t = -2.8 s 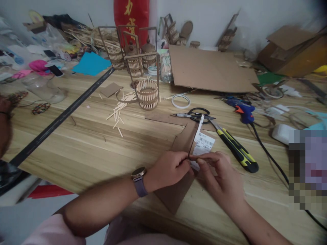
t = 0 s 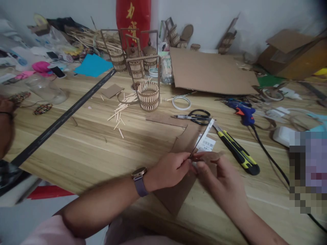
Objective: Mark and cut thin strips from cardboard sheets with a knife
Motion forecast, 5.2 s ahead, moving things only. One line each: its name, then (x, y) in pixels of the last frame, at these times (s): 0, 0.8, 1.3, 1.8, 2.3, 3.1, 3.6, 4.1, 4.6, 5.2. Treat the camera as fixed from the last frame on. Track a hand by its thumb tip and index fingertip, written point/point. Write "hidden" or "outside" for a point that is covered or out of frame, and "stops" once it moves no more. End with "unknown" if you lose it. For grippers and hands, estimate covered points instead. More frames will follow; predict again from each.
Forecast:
corrugated cardboard strip: (199, 143) (194, 145) (195, 148) (197, 147) (194, 149) (192, 150) (191, 150) (191, 152) (191, 152) (190, 156)
thin brown paper liner strip: hidden (211, 161) (212, 159) (213, 160) (215, 161) (215, 158) (217, 158) (220, 153) (219, 153) (227, 161)

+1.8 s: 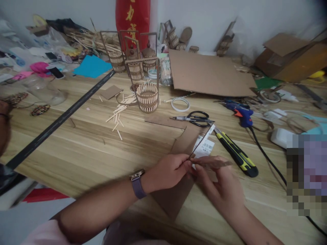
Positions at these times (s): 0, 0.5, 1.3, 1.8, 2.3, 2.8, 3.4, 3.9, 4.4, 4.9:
corrugated cardboard strip: (196, 149) (193, 151) (191, 153) (190, 152) (190, 154) (190, 154) (189, 158) stops
thin brown paper liner strip: (213, 163) (214, 163) (214, 160) (216, 160) (219, 155) (218, 155) (226, 164) (227, 158) (227, 162) (229, 158)
right hand: (196, 165)/(195, 164) (199, 163)/(194, 163) (196, 163)/(195, 163) (195, 163)/(191, 161) (198, 160)/(194, 160) (200, 159)/(195, 156) (196, 163)/(192, 161) (199, 161)/(196, 158) (193, 164)/(191, 162) (198, 161)/(195, 157)

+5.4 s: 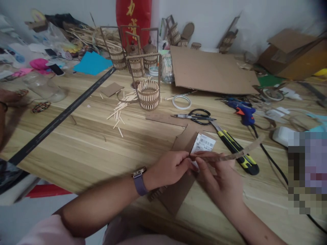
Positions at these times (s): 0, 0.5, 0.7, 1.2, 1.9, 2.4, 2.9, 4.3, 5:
corrugated cardboard strip: (189, 157) (188, 156) (188, 158) (187, 159) (186, 161) (179, 173) (176, 177) (181, 179) (176, 179)
thin brown paper liner strip: (234, 156) (231, 157) (236, 155) (233, 155) (236, 155) (233, 155) (236, 156) (236, 161) (236, 162)

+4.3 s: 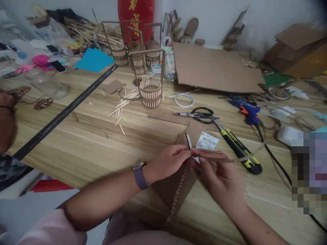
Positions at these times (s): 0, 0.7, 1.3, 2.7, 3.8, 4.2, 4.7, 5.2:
corrugated cardboard strip: (183, 177) (178, 176) (175, 177) (175, 180) (178, 182) (171, 184) (163, 184) (161, 186)
thin brown paper liner strip: (240, 160) (240, 161) (235, 155) (231, 152) (243, 156) (237, 158) (236, 154) (226, 152)
left hand: (192, 152)/(194, 163) (191, 156)/(195, 162) (189, 160)/(193, 166) (194, 157)/(192, 166) (194, 158)/(193, 168) (189, 159)/(191, 168) stops

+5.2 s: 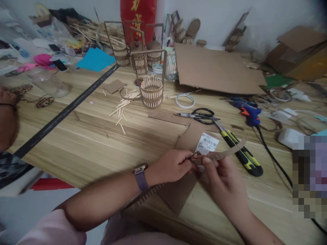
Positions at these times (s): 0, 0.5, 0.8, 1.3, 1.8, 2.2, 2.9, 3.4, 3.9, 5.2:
thin brown paper liner strip: (226, 153) (229, 152) (226, 149) (220, 149) (219, 146) (235, 151) (235, 151) (227, 149) (226, 148) hidden
left hand: (190, 162)/(193, 170) (193, 161)/(194, 169) (190, 163)/(195, 171) (191, 163)/(193, 171) (192, 162)/(198, 167) (192, 155)/(193, 165) (190, 160)/(194, 167) (192, 161)/(195, 170) (195, 162)/(196, 172) (198, 164)/(204, 162)
right hand: (203, 157)/(199, 157) (205, 157)/(203, 156) (207, 155)/(203, 155) (206, 154)/(202, 154) (206, 151)/(204, 156) (196, 163)/(195, 159) (201, 160)/(197, 157) (204, 156)/(198, 156) (206, 156)/(198, 156) (264, 139)/(274, 134)

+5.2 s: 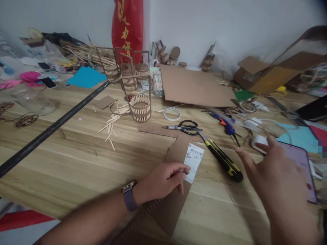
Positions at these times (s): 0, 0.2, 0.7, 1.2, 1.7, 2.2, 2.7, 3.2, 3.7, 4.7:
corrugated cardboard strip: (153, 204) (156, 204) (177, 138) (165, 151) (164, 147) (168, 148) (169, 149) (163, 149) stops
black-handled scissors: (184, 127) (184, 127) (184, 127) (184, 127) (184, 127) (183, 127) (215, 98) (194, 176) (192, 177) (193, 179)
slim craft knife: (191, 129) (191, 129) (191, 129) (191, 129) (192, 118) (195, 119) (199, 121) stops
left hand: (186, 175)/(192, 172) (190, 180)/(189, 158) (185, 164)/(187, 164) (190, 169)/(187, 171) (187, 169)/(186, 171) (182, 165)/(179, 171) (189, 165)/(180, 166) (185, 165)/(176, 158) (186, 164)/(173, 155) (186, 167)/(172, 155)
right hand: (237, 147)/(246, 142) (191, 172)/(188, 171) (200, 162)/(200, 165) (196, 138)/(193, 140) (199, 123)/(199, 123) (194, 129)/(186, 128) (218, 101)/(218, 88) (189, 181)/(188, 167) (187, 185)/(186, 172) (186, 188)/(186, 179)

